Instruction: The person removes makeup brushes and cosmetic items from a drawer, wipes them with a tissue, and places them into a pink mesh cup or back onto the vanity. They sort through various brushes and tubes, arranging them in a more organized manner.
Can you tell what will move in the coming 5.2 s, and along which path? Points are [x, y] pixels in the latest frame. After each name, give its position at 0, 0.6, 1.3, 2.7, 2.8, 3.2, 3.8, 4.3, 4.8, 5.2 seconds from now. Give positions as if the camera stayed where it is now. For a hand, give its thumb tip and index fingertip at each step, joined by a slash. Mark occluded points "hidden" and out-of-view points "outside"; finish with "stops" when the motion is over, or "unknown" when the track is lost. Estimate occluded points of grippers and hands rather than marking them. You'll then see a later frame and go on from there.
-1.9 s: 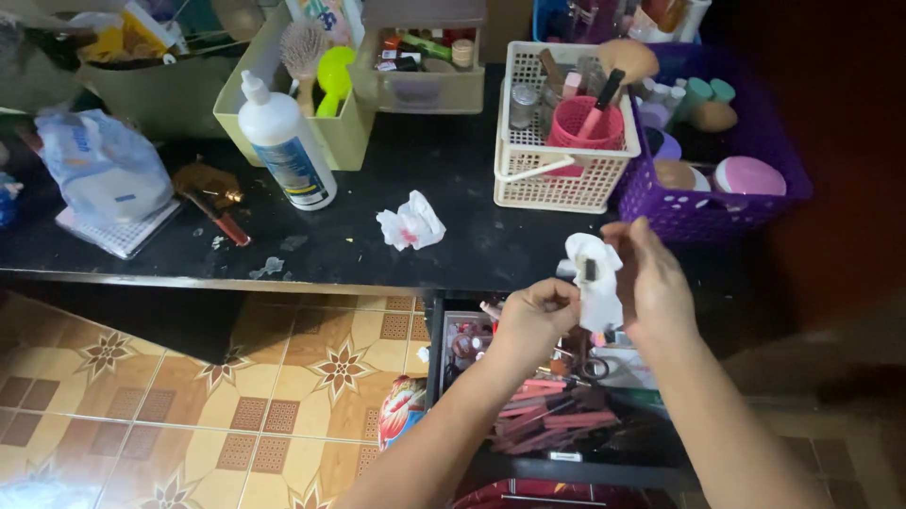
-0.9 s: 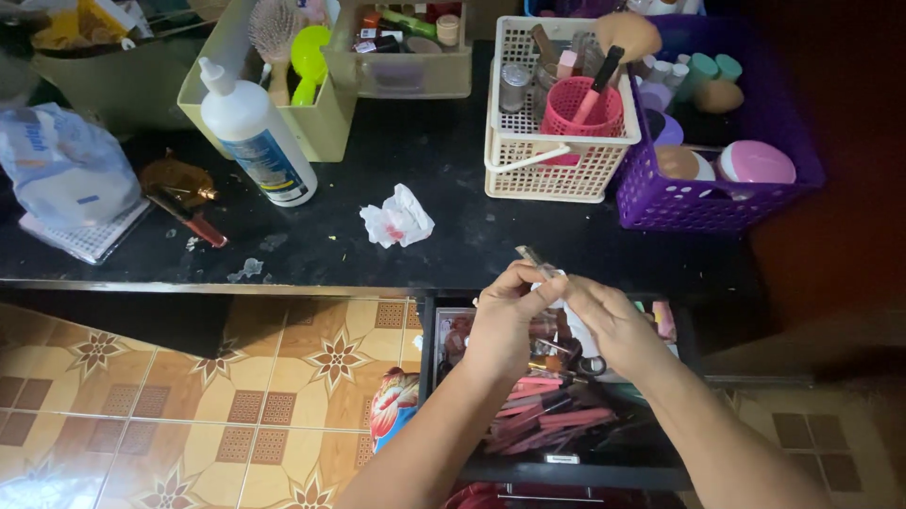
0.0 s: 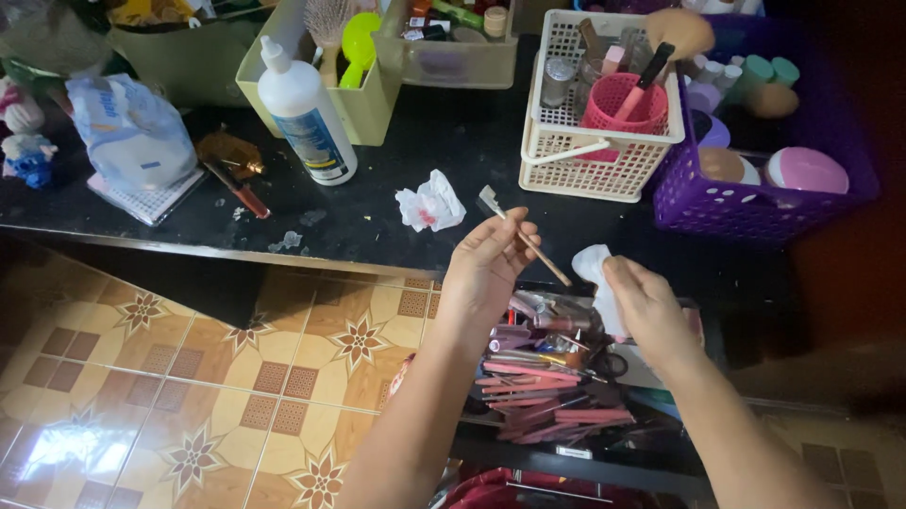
white tissue: [600, 283] [581, 288] [586, 289] [611, 270] [593, 272] [557, 319] [559, 319] [576, 298] [585, 301] [584, 303]
thin eyebrow comb brush: [524, 236] [599, 100] hidden hidden hidden [631, 88] stops
brown makeup brush with gold ferrule: [571, 346] [571, 346] [571, 346] [562, 303] [556, 294] [541, 282] [538, 280] [538, 247] [555, 249] [557, 260]
left hand: [513, 219]/[523, 211] [617, 95]/[603, 92] [643, 98]/[621, 80] [579, 324]/[569, 294] [570, 309]/[555, 286] [557, 287]/[543, 284] [535, 271]/[535, 272] [523, 232]/[523, 231] [539, 236]/[541, 239] [549, 253]/[543, 255]
right hand: [612, 255]/[601, 287] [589, 272]/[581, 289] [594, 272]/[593, 297] [613, 252]/[604, 248] [602, 268]/[584, 257] [560, 309]/[553, 295] [561, 306]/[556, 316] [590, 283]/[578, 303] [587, 286]/[577, 289] [583, 292]/[579, 290]

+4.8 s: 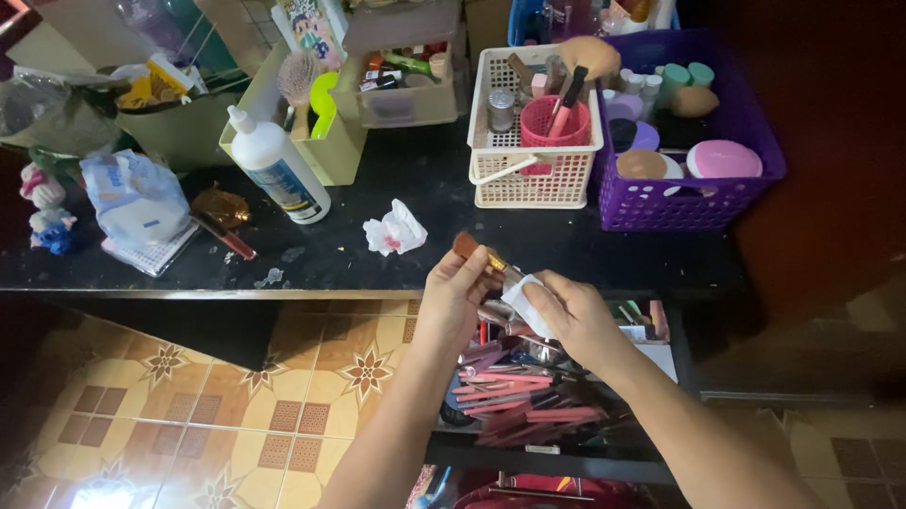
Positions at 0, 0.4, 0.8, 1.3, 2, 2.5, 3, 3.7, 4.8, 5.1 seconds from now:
brown makeup brush with gold ferrule: [495, 260] [500, 270] [500, 272] [501, 272] [498, 273] [506, 277] [501, 265] [531, 93] hidden hidden
left hand: [485, 251]/[489, 253] [489, 264]/[486, 267] [490, 260]/[488, 263] [491, 261]/[490, 265] [487, 259]/[485, 262] [496, 265]/[492, 262] [510, 269]/[502, 258] [540, 83]/[531, 59] [536, 152]/[536, 150] [507, 323]/[496, 319]
right hand: [525, 290]/[520, 294] [526, 297]/[526, 296] [524, 301]/[526, 303] [520, 307]/[534, 297] [519, 307]/[531, 290] [524, 310]/[536, 294] [531, 279]/[523, 295] [522, 298]/[533, 317] [537, 284]/[535, 284] [533, 283]/[539, 276]

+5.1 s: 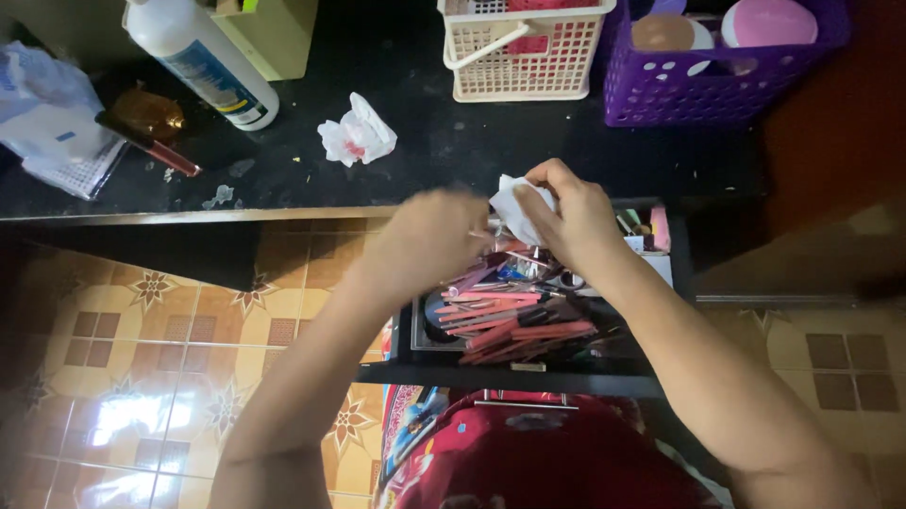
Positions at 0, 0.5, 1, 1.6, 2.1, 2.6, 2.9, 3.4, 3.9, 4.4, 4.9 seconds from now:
white tissue: [520, 206] [515, 211] [510, 212] [549, 167] [554, 157] [536, 169] [590, 134] [573, 173] [582, 164] [592, 155] [591, 156]
pair of pink-handled makeup brushes: hidden hidden hidden [490, 261] [573, 112] [548, 115] [497, 126] [474, 128] [489, 130] [514, 144] [522, 152]
left hand: [488, 239]/[476, 235] [488, 302]/[474, 298] [504, 313]/[498, 305] [470, 277]/[485, 265] [541, 189]/[550, 177] [540, 177]/[557, 193] [494, 147]/[516, 161] [480, 142]/[487, 140] [494, 144]/[497, 141] [517, 157]/[518, 151] [528, 166]/[528, 161]
right hand: [518, 192]/[526, 184] [513, 194]/[521, 187] [508, 195]/[516, 191] [566, 144]/[552, 163] [564, 147]/[547, 167] [538, 162]/[524, 168] [606, 131]/[604, 112] [546, 157]/[559, 169] [516, 167]/[541, 151] [580, 103]/[577, 101] [580, 100]/[590, 93]

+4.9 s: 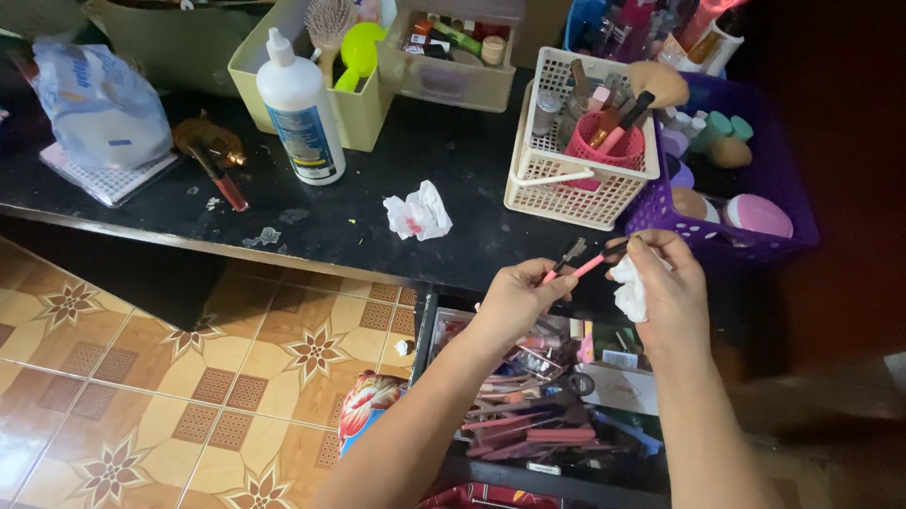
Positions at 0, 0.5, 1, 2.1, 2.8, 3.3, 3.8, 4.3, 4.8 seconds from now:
white tissue: [630, 287] [630, 289] [623, 288] [533, 325] hidden hidden [562, 300] [568, 288] [565, 286]
pair of pink-handled makeup brushes: [571, 270] [574, 272] [575, 272] [504, 263] [591, 82] [618, 87] hidden hidden hidden
left hand: [575, 283]/[575, 278] [575, 286]/[575, 281] [567, 284]/[562, 287] [496, 231]/[501, 225] [612, 43]/[616, 37] [645, 40]/[647, 40] unknown
right hand: [629, 242]/[635, 238] [627, 245]/[631, 242] [615, 248]/[621, 245] [522, 299]/[515, 312] [512, 321]/[531, 336] [516, 323]/[536, 334] [549, 297]/[552, 296] [574, 296]/[565, 273] [566, 292]/[561, 271]

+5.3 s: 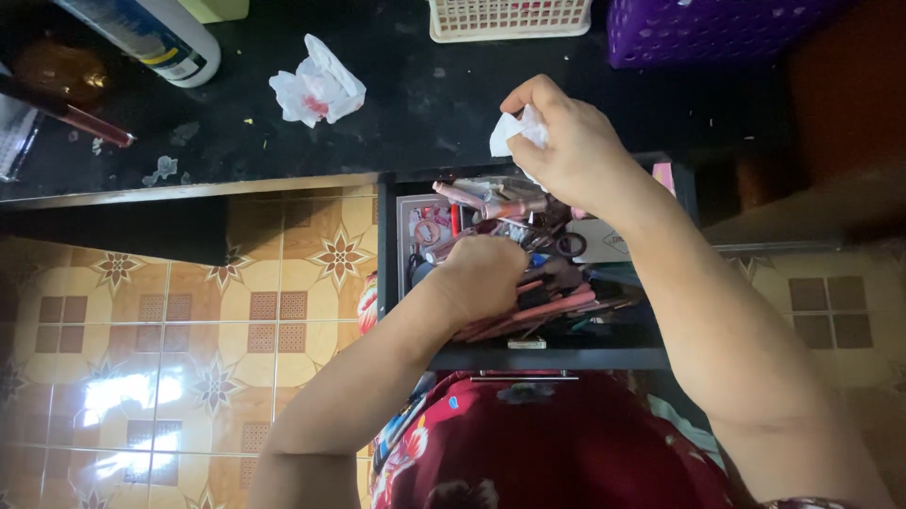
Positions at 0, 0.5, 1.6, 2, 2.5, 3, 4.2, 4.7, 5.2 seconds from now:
white tissue: [518, 134] [539, 116] [515, 156] [555, 95] [550, 135] [532, 137] [516, 98] [516, 95] [509, 94]
mauve makeup brush with dark bristles: hidden [484, 242] [485, 58] [485, 95] [551, 74] [530, 71] outside outside outside
left hand: [505, 282]/[508, 272] [484, 256]/[484, 245] [481, 56]/[474, 65] [497, 70]/[474, 64] [537, 112]/[530, 98] [539, 97]/[544, 89] outside outside outside
right hand: [520, 141]/[510, 114] [535, 109]/[527, 92] [508, 119]/[490, 140] [553, 63]/[526, 78] [543, 94]/[530, 94] [533, 68]/[521, 124] [516, 106]/[511, 101] stops

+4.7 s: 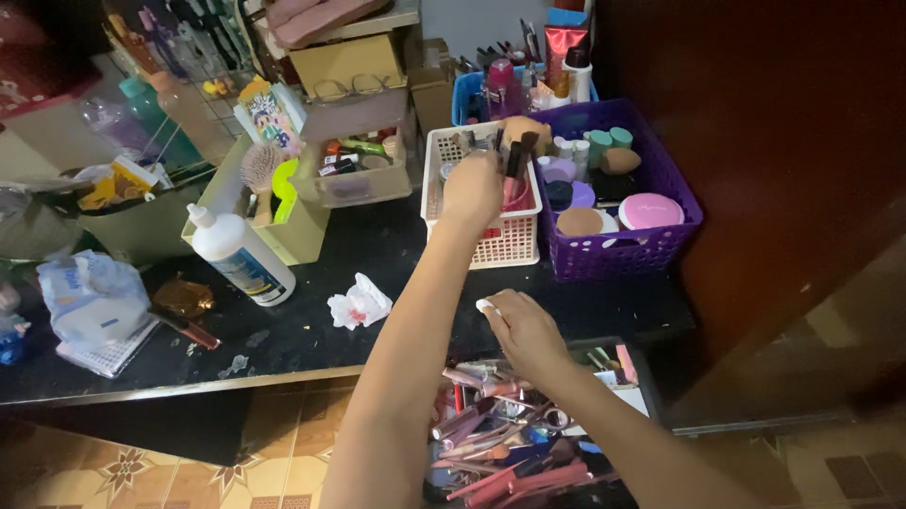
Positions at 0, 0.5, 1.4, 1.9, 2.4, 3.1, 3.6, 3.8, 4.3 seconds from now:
white tissue: [484, 304] [480, 304] [479, 304] [489, 302] [459, 343] [525, 466] [521, 469] [517, 470] hidden
brown makeup brush with gold ferrule: hidden hidden hidden [373, 347] [329, 447] [359, 454] [401, 422] [403, 423] hidden
pair of pink-handled makeup brushes: [480, 174] [480, 174] [451, 133] [381, 311] [325, 412] [359, 411] [395, 384] [400, 378] [394, 367]
mauve makeup brush with dark bristles: [522, 163] [522, 163] [457, 239] [403, 303] [351, 409] [384, 410] [427, 386] [429, 383] [423, 369]
pink mesh cup: [515, 195] [515, 195] [484, 170] [421, 357] [376, 441] [406, 432] [431, 408] [435, 405] [429, 395]
left hand: [495, 180]/[493, 175] [457, 177]/[453, 178] [431, 141]/[432, 138] [346, 340]/[370, 303] [307, 460]/[308, 410] [346, 456]/[343, 409] [388, 424]/[380, 391] [390, 418]/[383, 386] [387, 408]/[377, 375]
right hand: [485, 310]/[482, 307] [482, 309]/[480, 306] [485, 319]/[476, 308] [491, 295]/[484, 307] [461, 334]/[447, 329] [451, 493]/[458, 491] [450, 489]/[455, 487] [444, 487]/[451, 489] [457, 454]/[458, 445]

